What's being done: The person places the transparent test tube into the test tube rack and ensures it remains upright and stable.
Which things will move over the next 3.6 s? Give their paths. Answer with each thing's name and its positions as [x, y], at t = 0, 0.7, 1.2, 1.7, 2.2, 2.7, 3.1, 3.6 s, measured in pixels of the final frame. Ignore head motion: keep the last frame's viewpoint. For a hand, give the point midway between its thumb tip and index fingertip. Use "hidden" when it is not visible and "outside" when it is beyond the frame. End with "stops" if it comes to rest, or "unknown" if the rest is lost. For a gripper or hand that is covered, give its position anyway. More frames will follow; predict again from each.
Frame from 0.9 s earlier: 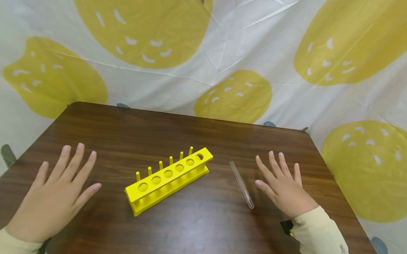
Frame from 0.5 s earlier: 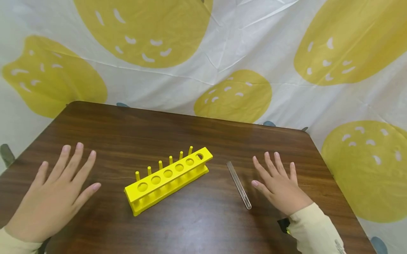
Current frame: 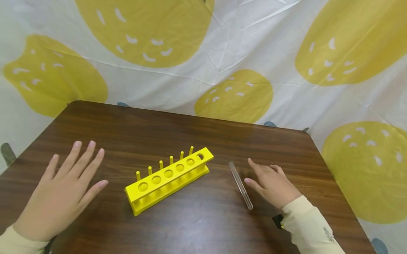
transparent test tube: [240, 185] [240, 185] [240, 185] [241, 186] [242, 183] [239, 168] [236, 159] [235, 155]
left hand: [114, 164] [135, 178] [145, 188] [144, 191] stops
right hand: [246, 167] [241, 174] [236, 174] [237, 176] [237, 170] [237, 154] [237, 147] [237, 143]

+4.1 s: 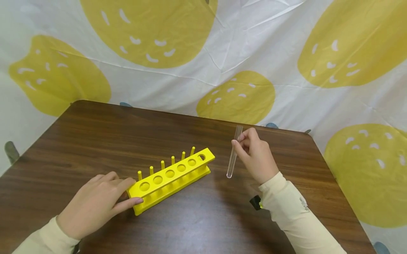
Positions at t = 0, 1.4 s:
transparent test tube: [234, 152] [219, 142]
right hand: [237, 141] [225, 134]

